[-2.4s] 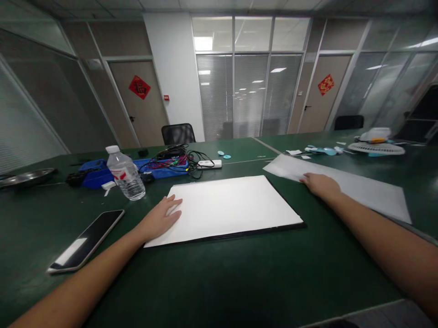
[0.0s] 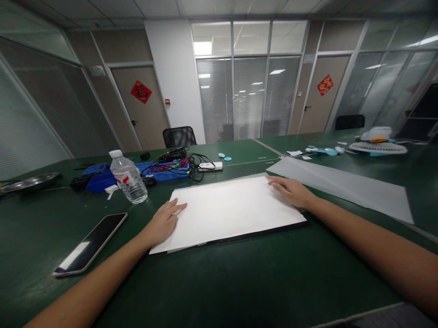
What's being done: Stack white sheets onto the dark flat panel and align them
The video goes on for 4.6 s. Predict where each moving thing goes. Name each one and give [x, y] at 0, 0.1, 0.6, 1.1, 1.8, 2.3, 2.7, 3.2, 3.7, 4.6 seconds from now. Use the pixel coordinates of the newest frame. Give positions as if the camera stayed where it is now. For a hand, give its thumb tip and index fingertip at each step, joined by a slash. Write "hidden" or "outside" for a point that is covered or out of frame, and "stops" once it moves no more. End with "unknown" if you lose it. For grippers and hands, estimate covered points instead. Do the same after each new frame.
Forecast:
translucent white sheet: [339, 185] [339, 185] [339, 185] [339, 185] [336, 183] [265, 192] [246, 204] [249, 203] [230, 209] [226, 210]
right hand: [273, 185]/[266, 177] [274, 184]/[269, 181] [272, 191]/[263, 190] [276, 186]/[270, 186] [304, 180]/[309, 179] [270, 189]/[267, 185] [261, 207]/[256, 202] [286, 181]/[292, 180] [272, 188]/[271, 183] [270, 187]/[268, 183]

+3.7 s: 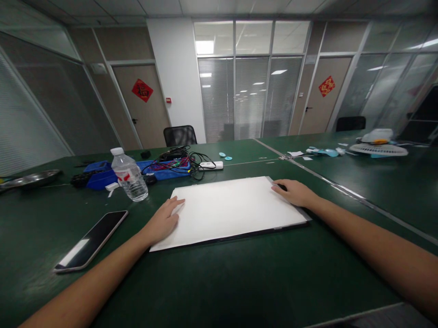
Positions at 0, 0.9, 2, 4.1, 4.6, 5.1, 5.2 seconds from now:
dark flat panel: [228, 209] [228, 209] [230, 205] [342, 208] [317, 223] [233, 212] [227, 208]
translucent white sheet: [231, 208] [227, 209] [230, 203] [358, 199] [359, 198] [352, 189] [352, 189]
left hand: [176, 216]/[183, 202] [179, 213]/[184, 202] [182, 214]/[188, 202] [297, 189]/[312, 186] [255, 204]/[263, 203] [185, 229]/[199, 220] [187, 233]/[202, 223]
right hand: [273, 188]/[272, 183] [271, 187]/[269, 183] [283, 176]/[278, 164] unknown

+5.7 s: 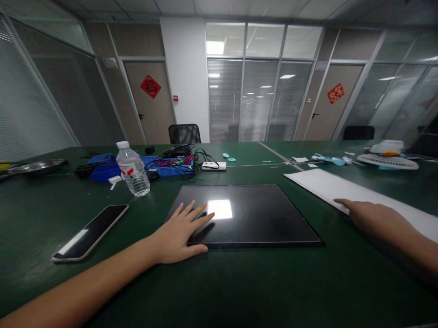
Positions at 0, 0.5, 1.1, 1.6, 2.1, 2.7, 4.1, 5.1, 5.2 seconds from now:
translucent white sheet: hidden hidden [375, 203] [375, 203] [375, 203] [375, 203] [368, 206] [255, 203] [254, 206]
translucent white sheet: [359, 198] [360, 199] [310, 176] [237, 195] [231, 205] [228, 202] [191, 209] stops
left hand: [206, 251]/[216, 216] [209, 242]/[214, 215] [205, 241]/[211, 213] [192, 229]/[190, 226] [184, 213]/[183, 200] [182, 213]/[181, 198] [180, 208]/[181, 201] [184, 213]/[184, 203] [184, 213]/[184, 202]
right hand: [349, 212]/[337, 201] [349, 212]/[336, 201] [319, 178]/[309, 164] [253, 217]/[240, 211] [252, 230]/[241, 225] [277, 193]/[276, 188] [305, 188]/[308, 181] [256, 228]/[249, 223] [257, 227]/[246, 219]

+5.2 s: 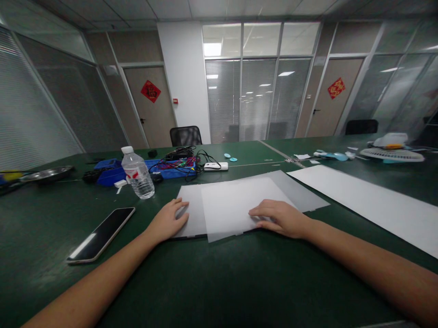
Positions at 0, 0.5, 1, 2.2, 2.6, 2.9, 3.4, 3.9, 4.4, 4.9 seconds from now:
translucent white sheet: [366, 197] [366, 197] [366, 197] [366, 197] [341, 197] [281, 197] [269, 201] [245, 203] [236, 204] [234, 205]
translucent white sheet: [255, 203] [247, 203] [233, 205] [232, 204] [232, 204] [232, 204] [232, 204] hidden hidden hidden
left hand: [189, 213]/[188, 203] [190, 213]/[188, 204] [190, 213]/[185, 202] [183, 211]/[186, 204] [184, 211]/[187, 203] [184, 212]/[187, 203] [185, 211]/[187, 203] [189, 211]/[188, 203] [185, 213]/[187, 201] [180, 214]/[186, 202]
right hand: [260, 224]/[249, 217] [281, 193]/[278, 194] [268, 206]/[262, 205] [310, 186]/[313, 181] [293, 184]/[294, 186] [265, 215]/[258, 213] [266, 205]/[263, 204] [264, 207]/[262, 205] [269, 199]/[265, 197] [279, 193]/[276, 193]

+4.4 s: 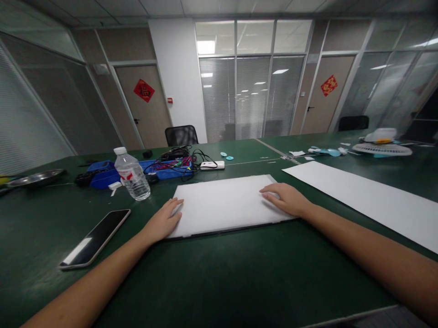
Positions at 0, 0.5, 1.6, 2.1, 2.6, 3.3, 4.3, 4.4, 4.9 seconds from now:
opaque white sheet: [361, 194] [361, 194] [349, 195] [267, 193] [263, 195] [236, 205] [229, 202] stops
translucent white sheet: [231, 202] [229, 203] [202, 209] stops
right hand: [264, 196]/[260, 194] [274, 189]/[271, 190] [294, 176]/[296, 179] [260, 219]/[251, 215] [290, 180]/[297, 182] [272, 188]/[271, 190] [272, 193]/[264, 192] [272, 193]/[265, 192] [274, 192]/[274, 184]

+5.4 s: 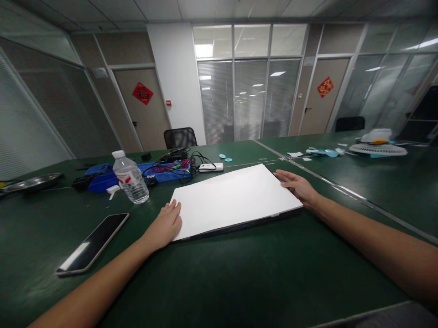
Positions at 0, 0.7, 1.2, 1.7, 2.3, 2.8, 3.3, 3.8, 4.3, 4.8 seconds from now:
dark flat panel: [229, 202] [256, 206] [312, 243] [334, 223] [332, 217] [260, 229] [233, 211] [236, 216] stops
opaque white sheet: [229, 199] [257, 204] [321, 234] [341, 207] [361, 188] [351, 183] [318, 181] [239, 204] [236, 211] [235, 212]
translucent white sheet: [370, 189] [370, 189] [370, 189] [370, 189] [370, 189] [370, 189] [370, 189] [370, 189] [370, 189] [385, 201]
left hand: [181, 217]/[180, 204] [223, 247]/[231, 240] [252, 242]/[258, 239] [286, 206]/[291, 204] [282, 199]/[296, 198] [207, 233]/[221, 226] [217, 247]/[221, 240] [185, 213]/[184, 218] [181, 223]/[185, 205] [186, 219]/[183, 206]

